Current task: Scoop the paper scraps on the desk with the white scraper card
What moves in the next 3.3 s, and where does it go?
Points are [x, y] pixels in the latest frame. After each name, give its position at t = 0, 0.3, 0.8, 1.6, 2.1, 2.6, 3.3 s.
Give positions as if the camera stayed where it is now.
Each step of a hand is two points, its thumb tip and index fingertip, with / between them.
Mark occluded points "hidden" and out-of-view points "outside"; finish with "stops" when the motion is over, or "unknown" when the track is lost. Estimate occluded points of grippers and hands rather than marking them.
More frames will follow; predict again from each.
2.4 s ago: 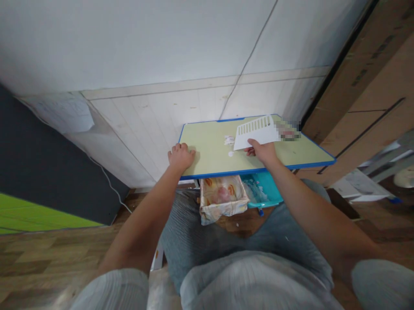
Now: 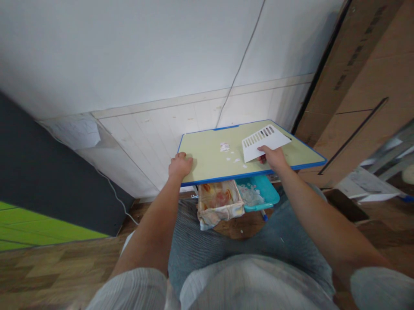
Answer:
white slotted scraper card: [264, 143] [263, 144] [260, 148] [262, 139] [261, 139] [261, 141] [257, 150]

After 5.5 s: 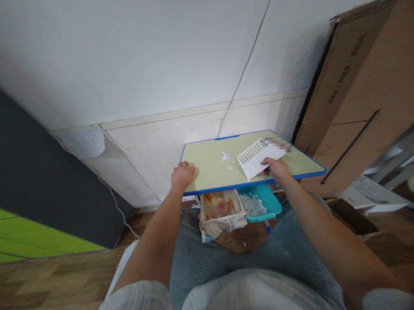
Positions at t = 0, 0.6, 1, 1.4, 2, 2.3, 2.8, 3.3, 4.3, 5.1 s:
white slotted scraper card: [259, 158] [258, 151] [255, 155] [255, 156] [256, 159] [254, 152] [248, 151] [255, 152] [252, 158] [252, 154]
right hand: [257, 157]/[257, 157] [252, 159]/[254, 160] [252, 163]/[254, 164] [254, 164]/[254, 162] [257, 164]/[258, 162] [248, 159]/[251, 158] [243, 159]/[246, 159] [246, 157]/[248, 157] stops

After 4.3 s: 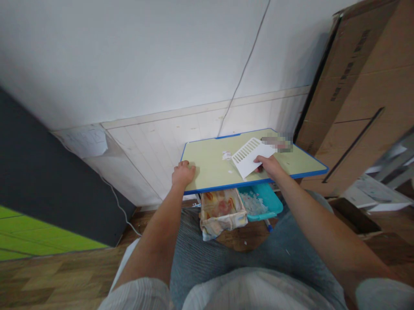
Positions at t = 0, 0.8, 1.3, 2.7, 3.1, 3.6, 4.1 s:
white slotted scraper card: [253, 157] [253, 152] [247, 153] [257, 151] [258, 149] [261, 150] [260, 153]
right hand: [249, 155]/[250, 158] [247, 156]/[250, 158] [244, 161]/[248, 162] [250, 154]/[250, 156] [251, 153]/[252, 153] [254, 152]/[255, 153] [255, 159]/[259, 165]

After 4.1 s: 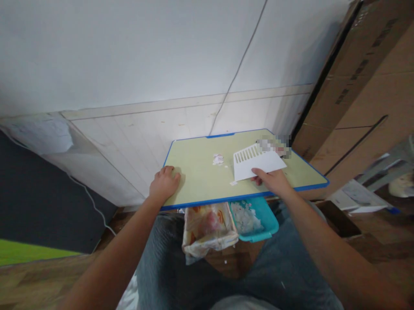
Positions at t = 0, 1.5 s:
left hand: [176, 174]/[174, 169] [189, 153]/[185, 151]
right hand: [251, 169]/[255, 175] [258, 176]/[262, 178]

